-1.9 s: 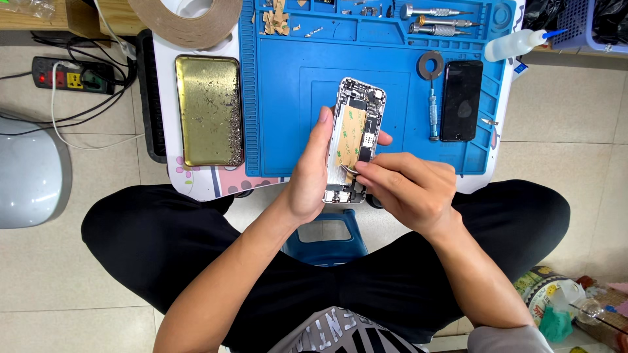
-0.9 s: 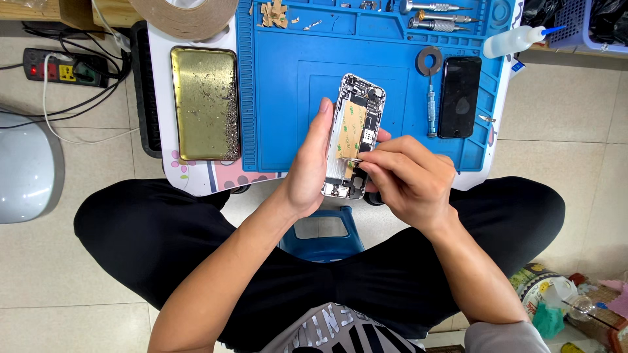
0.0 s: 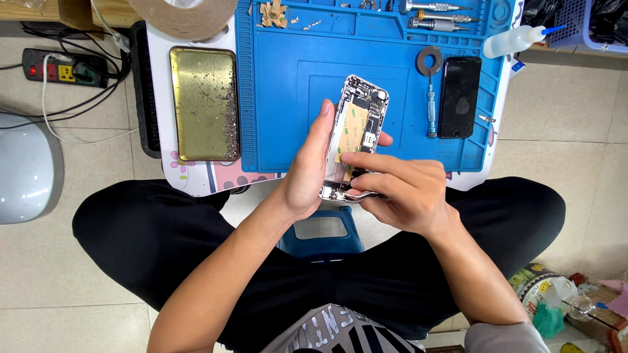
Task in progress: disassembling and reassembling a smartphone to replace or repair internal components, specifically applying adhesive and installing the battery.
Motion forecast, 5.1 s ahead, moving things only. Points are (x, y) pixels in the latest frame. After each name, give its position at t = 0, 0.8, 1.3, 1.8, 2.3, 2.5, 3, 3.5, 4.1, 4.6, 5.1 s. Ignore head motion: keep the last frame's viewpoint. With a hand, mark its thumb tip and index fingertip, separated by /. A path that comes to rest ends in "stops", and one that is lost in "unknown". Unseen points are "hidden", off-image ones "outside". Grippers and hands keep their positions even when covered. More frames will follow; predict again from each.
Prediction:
curved metal tweezers: (360, 196) (352, 213) (362, 196) (359, 199) (370, 226) (376, 214) (366, 225) (414, 183) (356, 173) stops
tan adhesive backing strip: (355, 132) (357, 134) (354, 123) (351, 130) (354, 136) (353, 137) (355, 139) stops
left hand: (327, 104)/(377, 118) (326, 104)/(389, 129) (327, 119)/(363, 113) (321, 116)/(357, 106) (321, 112)/(364, 106) (319, 113)/(364, 106) (322, 113)/(367, 109) (326, 107)/(372, 104) (325, 108)/(372, 101) (326, 110)/(370, 106) (327, 112)/(369, 111)
right hand: (351, 183)/(351, 182) (351, 196)/(360, 197) (341, 186)/(353, 164) (351, 183)/(356, 176) (346, 206)/(359, 198) (348, 215)/(361, 190) (345, 200)/(358, 201) (395, 199)/(399, 172) (370, 167)/(360, 170) stops

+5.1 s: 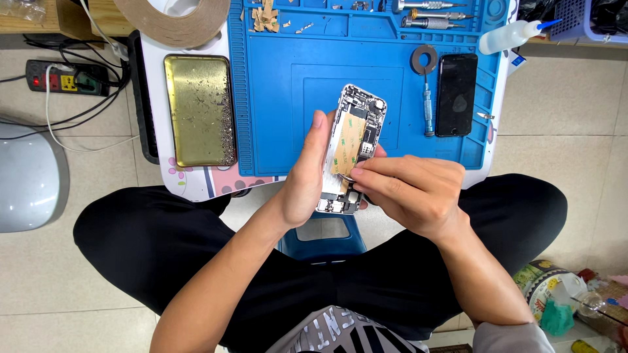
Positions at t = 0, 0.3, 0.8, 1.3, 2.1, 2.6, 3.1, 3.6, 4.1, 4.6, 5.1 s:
opened smartphone chassis: (351, 149) (352, 150) (353, 150) (352, 151) (355, 154) (356, 156) (355, 158) (366, 170) (361, 166) (337, 139) (340, 137)
curved metal tweezers: (348, 178) (350, 180) (352, 176) (352, 179) (353, 178) (377, 146) (447, 73) (317, 7) (284, 20) (400, 52) (349, 169)
tan adhesive backing strip: (343, 143) (345, 145) (346, 143) (346, 145) (348, 147) (355, 144) (433, 45) (290, 3) (250, 1) outside outside
tan adhesive backing strip: (351, 146) (353, 147) (354, 146) (354, 147) (356, 150) (357, 159) (356, 154) (365, 165) (363, 161) (334, 134) (338, 133)
tan adhesive backing strip: hidden hidden hidden hidden hidden hidden (361, 165) (369, 175) (366, 171) (340, 147) (344, 144)
left hand: (320, 119)/(363, 115) (323, 121)/(367, 119) (328, 118)/(373, 120) (327, 116)/(373, 118) (331, 112)/(372, 116) (333, 118)/(372, 119) (336, 118)/(377, 126) (350, 143)/(387, 146) (346, 139)/(389, 130) (296, 108)/(369, 112) (301, 110)/(375, 124)
right hand: (360, 174)/(353, 177) (361, 174)/(353, 177) (365, 170)/(358, 174) (361, 175)/(356, 176) (362, 174)/(355, 175) (382, 146)/(378, 149) (461, 81)/(447, 85) (329, 5)/(324, 15) (271, 14)/(273, 16) (410, 59)/(405, 49) (356, 163)/(344, 162)

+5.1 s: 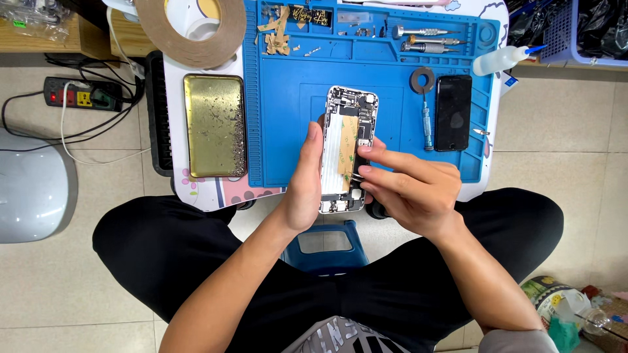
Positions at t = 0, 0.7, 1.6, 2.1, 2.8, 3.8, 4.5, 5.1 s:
left hand: (314, 124)/(380, 137) (320, 144)/(353, 120) (321, 142)/(353, 120) (320, 143)/(352, 120) (315, 139)/(351, 118) (305, 143)/(340, 117) (302, 141)/(339, 117) (306, 135)/(342, 116)

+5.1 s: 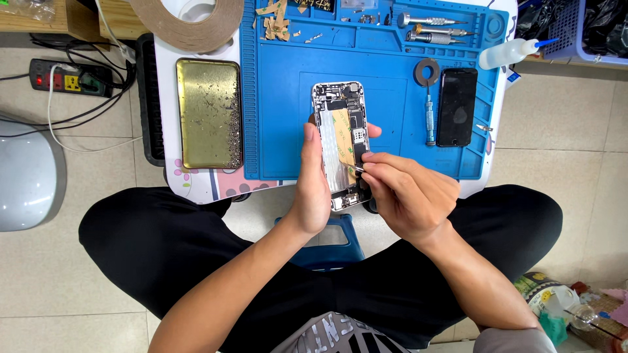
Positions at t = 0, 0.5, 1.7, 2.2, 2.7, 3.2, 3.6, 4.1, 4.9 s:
opened smartphone chassis: (342, 145) (344, 145) (345, 146) (350, 148) (356, 154) (360, 157) (357, 157) (355, 162) (350, 155)
curved metal tweezers: (356, 169) (362, 162) (362, 162) (370, 150) (388, 133) (412, 114) (423, 70) (405, 72) (379, 75)
tan adhesive backing strip: (342, 138) (343, 139) (346, 139) (350, 136) (358, 135) (376, 122) (388, 47) outside outside
tan adhesive backing strip: (350, 146) (351, 147) (352, 149) (354, 158) (359, 161) (361, 162) (358, 160) (358, 164) (353, 157)
left hand: (307, 127)/(344, 109) (312, 128)/(350, 109) (317, 127)/(357, 113) (326, 130)/(355, 114) (337, 138)/(354, 115) (342, 138)/(360, 122) (336, 140)/(359, 119) (330, 142)/(369, 125) (317, 136)/(358, 109)
right hand: (366, 167)/(363, 165) (372, 162)/(370, 159) (371, 162)/(367, 159) (379, 150)/(376, 150) (399, 134)/(395, 134) (421, 113)/(417, 112) (439, 70)/(433, 75) (290, 1)/(295, 5) (386, 73)/(375, 67)

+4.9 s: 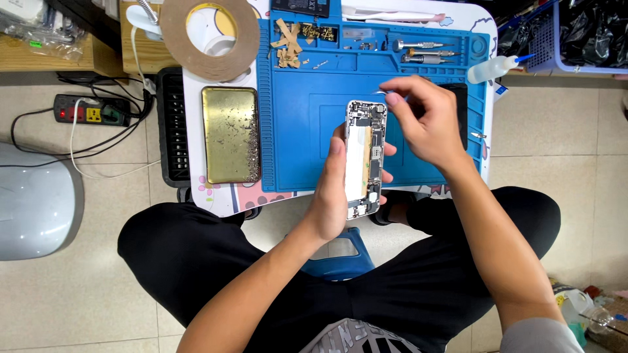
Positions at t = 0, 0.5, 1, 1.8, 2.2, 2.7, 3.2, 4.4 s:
opened smartphone chassis: (364, 160) (379, 171) (383, 173) stops
curved metal tweezers: (383, 92) (410, 145) (409, 146) (407, 148) (409, 152) stops
tan adhesive backing strip: (367, 162) (381, 175) (385, 177) stops
left hand: (338, 143)/(366, 122) (358, 148)/(390, 138) (365, 152)/(397, 141) (365, 156)/(393, 142) (369, 155)/(402, 151) (374, 152)/(405, 152) (369, 150)/(404, 150) (363, 148)/(403, 149)
right hand: (388, 90)/(379, 86) (414, 141)/(410, 139) (415, 139)/(412, 141) (413, 140)/(411, 146) (411, 145)/(413, 150) (414, 145)/(411, 146) (415, 147)/(414, 148) (413, 148)/(419, 145)

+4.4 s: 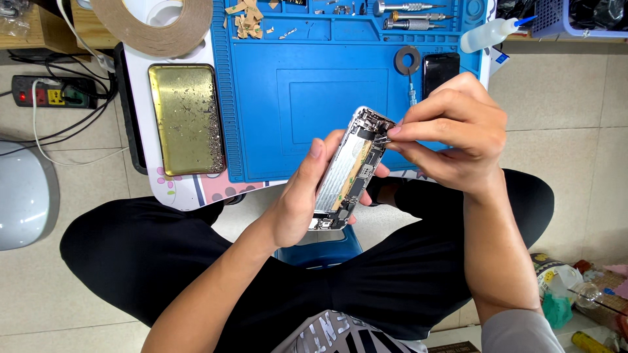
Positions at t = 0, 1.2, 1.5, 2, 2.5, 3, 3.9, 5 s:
opened smartphone chassis: (351, 170) (351, 170) (353, 171) (348, 167) (347, 163) (341, 152) (344, 157) (335, 145)
curved metal tweezers: (383, 141) (379, 142) (379, 142) (378, 144) (375, 152) (376, 137) (367, 140) (352, 185)
tan adhesive backing strip: (353, 175) (353, 175) (354, 176) (351, 173) (349, 169) (341, 161) (343, 167) (339, 175)
left hand: (319, 142)/(374, 137) (320, 142)/(375, 137) (323, 143)/(376, 138) (317, 136)/(372, 137) (319, 137)/(368, 128) (312, 131)/(354, 115) (321, 136)/(361, 124) (306, 125)/(348, 109)
right hand: (384, 138)/(390, 134) (384, 136)/(386, 138) (385, 132)/(386, 138) (384, 137)/(384, 141) (379, 142)/(380, 148) (376, 141)/(382, 137) (370, 137)/(376, 133) (360, 182)/(358, 180)

